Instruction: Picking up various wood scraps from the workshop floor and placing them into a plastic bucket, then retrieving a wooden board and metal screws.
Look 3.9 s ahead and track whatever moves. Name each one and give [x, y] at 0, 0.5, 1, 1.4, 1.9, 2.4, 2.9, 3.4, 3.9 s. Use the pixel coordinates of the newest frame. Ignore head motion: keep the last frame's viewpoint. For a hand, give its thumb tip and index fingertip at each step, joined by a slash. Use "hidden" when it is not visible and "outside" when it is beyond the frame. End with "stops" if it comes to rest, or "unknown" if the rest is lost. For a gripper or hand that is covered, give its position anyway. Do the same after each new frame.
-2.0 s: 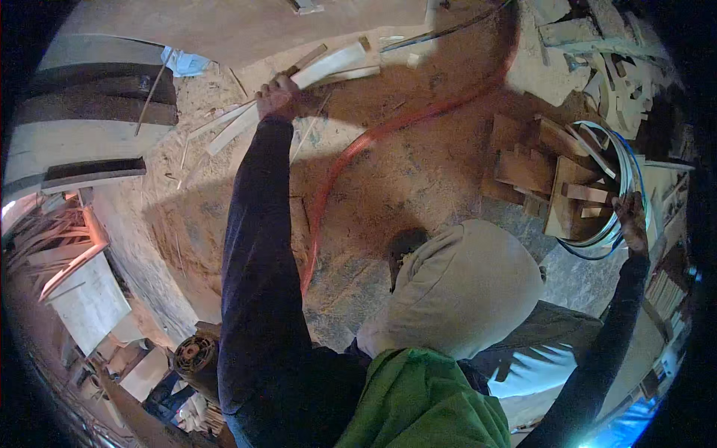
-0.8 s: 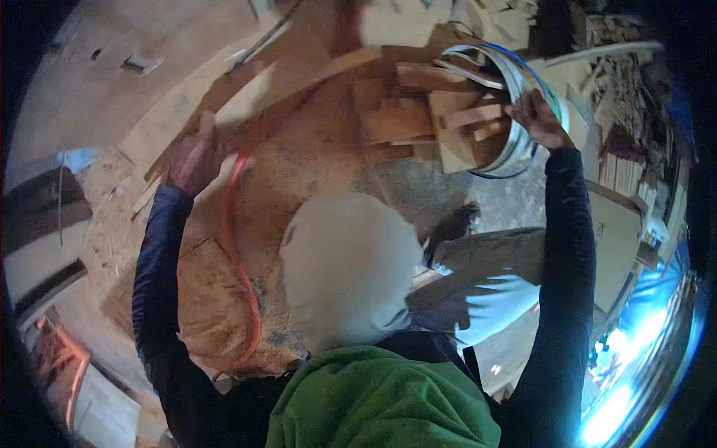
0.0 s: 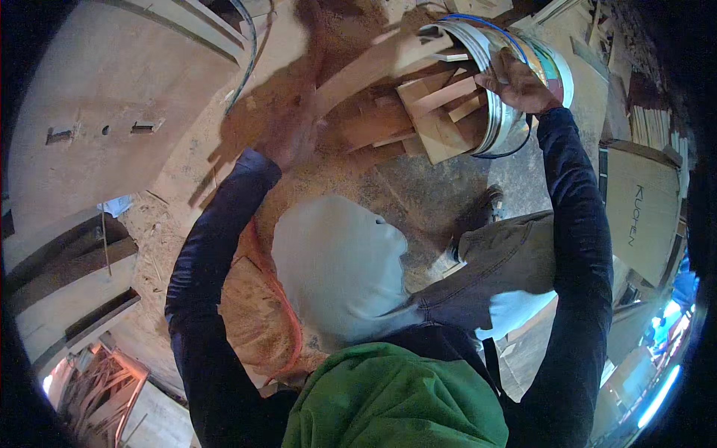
white plastic bucket of wood scraps: [506, 86] [509, 85] [515, 87] [511, 84] [506, 83] [515, 85] [493, 83] [509, 74] [503, 71]
bundle of long thin wood strips: [336, 90] [341, 83] [344, 56] [368, 50] [362, 59] [383, 56] [350, 65] [384, 44] [370, 39]
left hand: [318, 120]/[313, 82] [347, 92]/[351, 69] [351, 67]/[356, 52] [431, 53]/[431, 35] [367, 80]/[368, 43] [442, 64]/[447, 60] [407, 35]/[398, 27] [272, 320]/[277, 325] [306, 297]/[304, 305]
right hand: [480, 79]/[488, 64] [475, 77]/[488, 58] [477, 76]/[487, 59] [476, 69]/[484, 56] [476, 76]/[487, 61] [505, 92]/[508, 82] [525, 58]/[513, 56] [539, 47]/[526, 42] [541, 43]/[529, 39]

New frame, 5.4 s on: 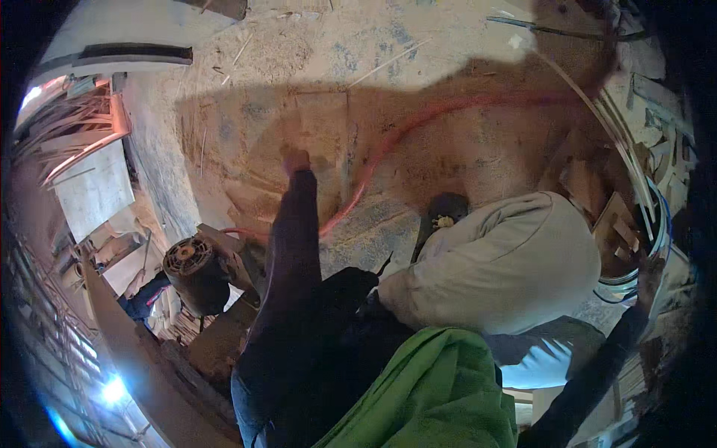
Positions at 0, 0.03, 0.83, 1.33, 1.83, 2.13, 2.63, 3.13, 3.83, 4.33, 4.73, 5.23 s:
white plastic bucket of wood scraps: [639, 244] [637, 231] [628, 236] [627, 230] [626, 222] [625, 225] [626, 221] [627, 229] [627, 226] [627, 216] [630, 222] [634, 229]
bundle of long thin wood strips: [611, 129] [603, 115] [598, 122] [597, 118] [592, 112] [593, 114] [593, 112] [597, 121] [592, 120] [588, 112] stops
square wooden board: [320, 125] [320, 125] [320, 125] [320, 125] [338, 98] [356, 60] [354, 51] [370, 49] [376, 25] [368, 15] [341, 13] outside
left hand: [300, 149]/[294, 149] [292, 151]/[285, 148] [320, 145]/[322, 144] [326, 169]/[326, 171] [332, 154]/[334, 153] [347, 95]/[351, 95] [348, 97]/[350, 98] [347, 96]/[352, 98] [358, 64]/[364, 62] [384, 56]/[385, 62] [308, 37]/[307, 44] [240, 42]/[250, 32]
right hand: [655, 261]/[652, 247] [655, 254]/[651, 240] [649, 258]/[650, 244] [652, 247]/[653, 234] [648, 237]/[647, 226] [634, 243]/[645, 233] [636, 237]/[647, 227] [637, 242]/[642, 231] [634, 235]/[644, 229] [632, 235]/[646, 227] [633, 227]/[645, 218] [641, 222]/[640, 229]

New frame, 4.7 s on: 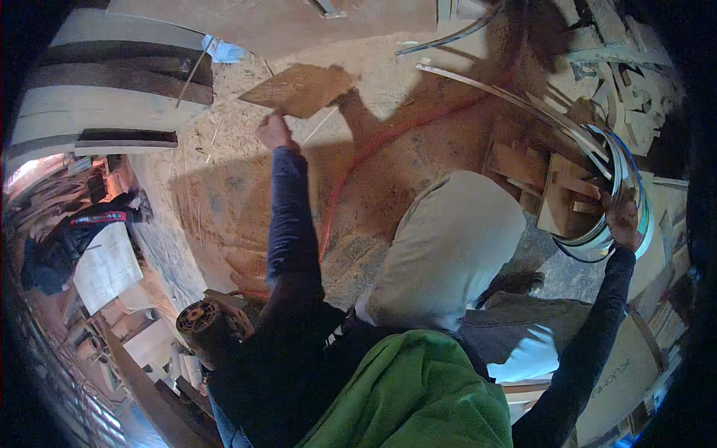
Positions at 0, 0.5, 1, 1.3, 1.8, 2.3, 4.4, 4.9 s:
white plastic bucket of wood scraps: [605, 195] [605, 197] [623, 219] [612, 207] [613, 216] [611, 223] [653, 218] [567, 130]
bundle of long thin wood strips: [538, 109] [523, 106] [597, 155] [591, 156] [591, 155] [546, 173] hidden outside
square wooden board: [298, 90] [274, 81] [533, 107] [531, 106] [546, 175] [514, 352] [162, 389] [171, 399]
left hand: [282, 110]/[284, 116] [231, 121]/[239, 112] [473, 95]/[475, 92] [479, 114]/[483, 112] [501, 211]/[500, 220] [474, 381]/[478, 382] [197, 413]/[199, 418] [253, 442]/[256, 441]
right hand: [610, 198]/[620, 184] [609, 187]/[614, 195] [606, 194]/[621, 193] [601, 196]/[619, 199] [590, 201]/[613, 190] [609, 220]/[628, 189] [671, 169]/[658, 163] [609, 95]/[568, 44]

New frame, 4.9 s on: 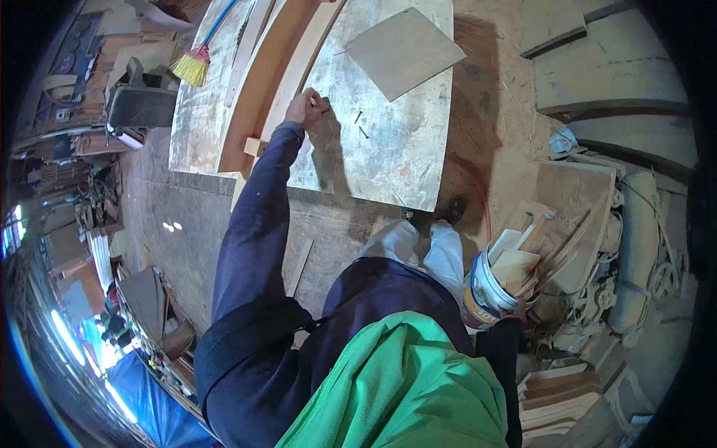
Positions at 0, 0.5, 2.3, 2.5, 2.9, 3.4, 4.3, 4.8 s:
white plastic bucket of wood scraps: [491, 291] [513, 266] [547, 209] [548, 163] [558, 119] [555, 83] [543, 47] [535, 38]
bundle of long thin wood strips: [557, 258] [569, 211] [585, 147] [564, 90] [558, 51] [537, 21] outside outside
square wooden board: [404, 54] [404, 54] [422, 32] outside stops
left hand: [325, 105]/[319, 104] [328, 119]/[321, 118] [367, 50]/[374, 52] [371, 12]/[371, 17] outside outside outside outside
right hand: [501, 307]/[513, 299] [529, 273]/[532, 270] [567, 209]/[573, 202] [566, 154]/[563, 159] [572, 106]/[575, 115] [563, 76]/[561, 72] [561, 55]/[549, 39] [541, 34]/[538, 35]

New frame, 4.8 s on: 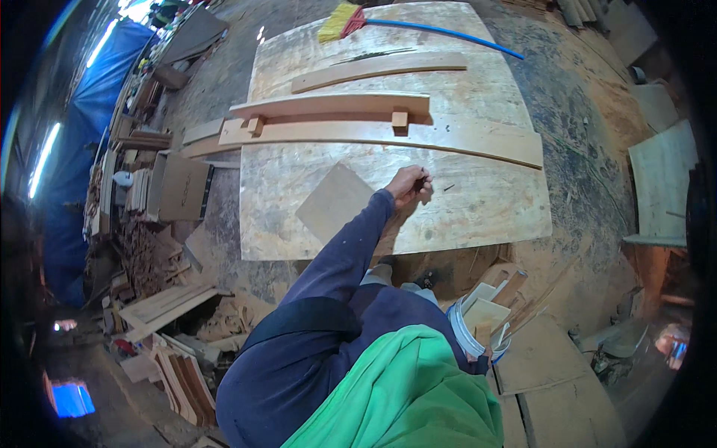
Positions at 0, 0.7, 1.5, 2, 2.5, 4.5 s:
white plastic bucket of wood scraps: [476, 330] [476, 332] [476, 332] [477, 331] [475, 333] [581, 302]
bundle of long thin wood strips: [536, 302] [537, 309] [533, 308] [533, 317] [544, 315] [624, 297]
square wooden board: [336, 204] [336, 204] [336, 204] [336, 204] [364, 212] hidden
left hand: [428, 172]/[432, 176] [451, 186]/[441, 181] [341, 193]/[344, 202] [321, 263]/[325, 277] [330, 255]/[330, 261] unknown
right hand: [479, 337]/[484, 333] [488, 345]/[483, 349] [487, 343]/[481, 344] [495, 343]/[487, 339] [473, 350]/[481, 346] [592, 312]/[582, 319]

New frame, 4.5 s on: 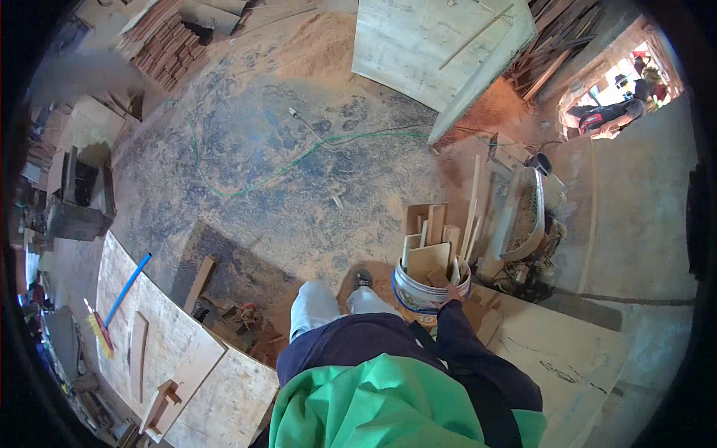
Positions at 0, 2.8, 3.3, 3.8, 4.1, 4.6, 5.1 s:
white plastic bucket of wood scraps: [429, 284] [535, 127] [542, 133] [540, 136] [541, 139] [530, 142] [536, 120]
bundle of long thin wood strips: [474, 218] [573, 110] [575, 118] [572, 132] [581, 147] [568, 165] [568, 156]
square wooden board: hidden hidden hidden [559, 32] [561, 32] [593, 53] [606, 74]
right hand: [448, 282]/[449, 287] [555, 121]/[551, 119] [559, 130]/[555, 134] [558, 140]/[555, 145] [558, 148]/[555, 150] [542, 151]/[538, 158] [546, 127]/[538, 132]

